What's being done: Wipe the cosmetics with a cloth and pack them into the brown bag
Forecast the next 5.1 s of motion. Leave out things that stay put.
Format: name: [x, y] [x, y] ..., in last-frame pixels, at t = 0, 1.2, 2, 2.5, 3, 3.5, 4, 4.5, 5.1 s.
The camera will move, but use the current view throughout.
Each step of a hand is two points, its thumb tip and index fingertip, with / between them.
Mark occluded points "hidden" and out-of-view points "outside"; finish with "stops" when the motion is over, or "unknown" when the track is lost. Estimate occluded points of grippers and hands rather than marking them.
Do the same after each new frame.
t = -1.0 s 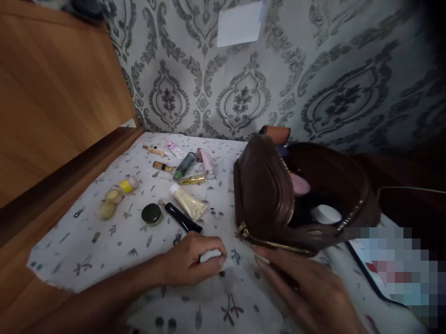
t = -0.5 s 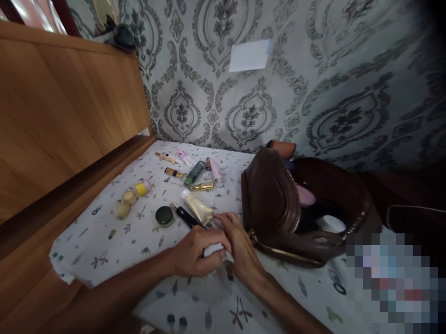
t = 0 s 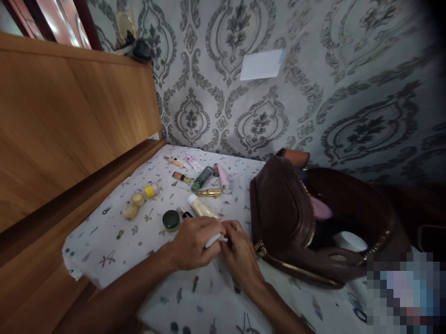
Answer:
white cloth: [215, 239] hidden [227, 242] [214, 246] [207, 243] [207, 241] [210, 243] [218, 246] [222, 254]
pale pink jar with yellow lid: [151, 190] [158, 186] [231, 239] [224, 250] [222, 250] [223, 251] [225, 249] [227, 253] [234, 245]
left hand: [218, 239]/[226, 240] [161, 190]/[160, 183] [236, 242]/[233, 232] [225, 226]/[219, 237] [223, 227]/[216, 235] [228, 224]/[226, 233] [227, 220]/[228, 228] [235, 228]/[231, 234] [231, 224]/[231, 233]
right hand: [223, 240]/[213, 229] [222, 234]/[215, 229] [227, 259]/[231, 233] [224, 271]/[230, 232] [222, 267]/[231, 239] [224, 265]/[236, 236] [227, 261]/[235, 237] [226, 262]/[230, 234] [230, 255]/[236, 235]

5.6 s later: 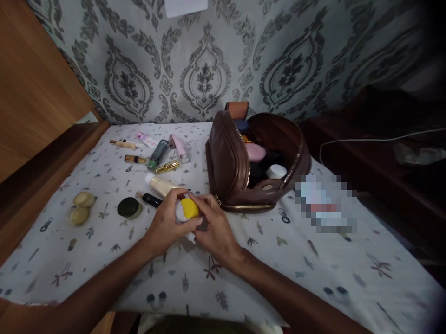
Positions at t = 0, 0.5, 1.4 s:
white cloth: [182, 216] [180, 225] [184, 223]
left hand: [197, 215]/[187, 193] [188, 204]/[185, 208] [191, 211]/[187, 193]
right hand: [193, 221]/[183, 195] [193, 223]/[188, 191] [194, 219]/[197, 198]

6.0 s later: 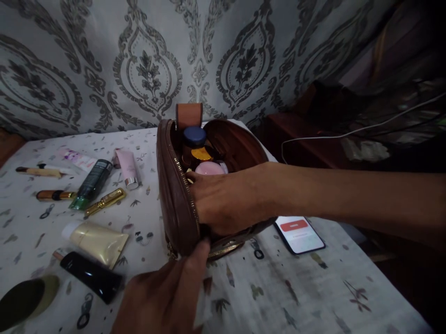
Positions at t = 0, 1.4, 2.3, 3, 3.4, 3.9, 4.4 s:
white cloth: hidden hidden hidden [199, 311] [204, 306] [209, 278] [210, 275]
left hand: [195, 293]/[208, 246] [184, 283]/[217, 266] [198, 286]/[217, 267] [212, 305]/[214, 265] [198, 285]/[214, 266] [180, 277]/[198, 238] [193, 265]/[202, 236]
right hand: [201, 219]/[188, 235] [210, 239]/[207, 240] unknown

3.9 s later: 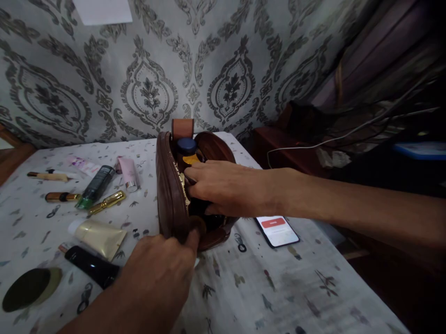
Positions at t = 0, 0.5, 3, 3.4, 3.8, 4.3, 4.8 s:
white cloth: [196, 263] [197, 261] [85, 330] [16, 315] hidden hidden hidden
small cream-colored jar: hidden hidden outside outside outside [21, 248] [31, 247]
left hand: [171, 261]/[188, 231] [183, 252]/[192, 230] [95, 313]/[105, 297] [22, 305]/[41, 278] outside [16, 257]/[25, 242] outside
right hand: [205, 208]/[198, 202] [208, 204]/[200, 202] [213, 250]/[189, 237] [119, 333]/[106, 332] [96, 318]/[100, 333] [106, 312]/[108, 331] [96, 311]/[93, 317]

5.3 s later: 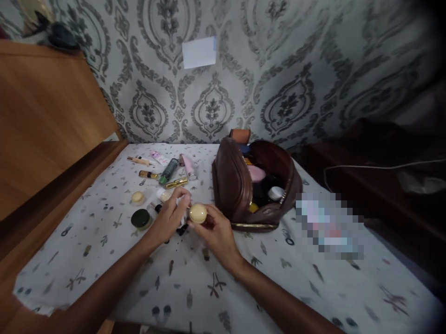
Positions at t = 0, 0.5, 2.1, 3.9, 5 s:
white cloth: [185, 213] [194, 221] [178, 220] [192, 225] [182, 210]
small cream-colored jar: [198, 214] hidden [192, 232] hidden [193, 222]
left hand: [188, 193]/[190, 200] [201, 217]/[202, 209] [190, 213]/[189, 212] [199, 220]/[194, 205] [189, 204]/[186, 208]
right hand: [188, 220]/[191, 209] [194, 235]/[192, 220] [179, 246]/[190, 218] [204, 214]/[200, 219] [189, 231]/[193, 217]

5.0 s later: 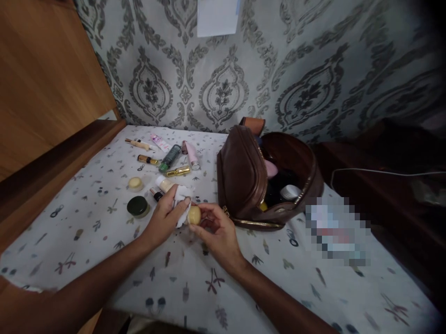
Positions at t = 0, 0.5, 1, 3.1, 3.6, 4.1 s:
white cloth: [183, 201] [183, 203] [187, 204] [174, 216] [195, 226] [229, 241]
small cream-colored jar: [194, 215] [194, 215] [196, 213] [186, 222] [187, 235] [328, 224]
left hand: [191, 196]/[187, 200] [196, 202]/[188, 202] [198, 204]/[195, 203] [183, 219]/[185, 199] unknown
right hand: [189, 225]/[194, 210] [189, 224]/[201, 200] [191, 221]/[193, 206] [180, 230]/[188, 210] [179, 240]/[180, 222] [310, 238]/[325, 199]

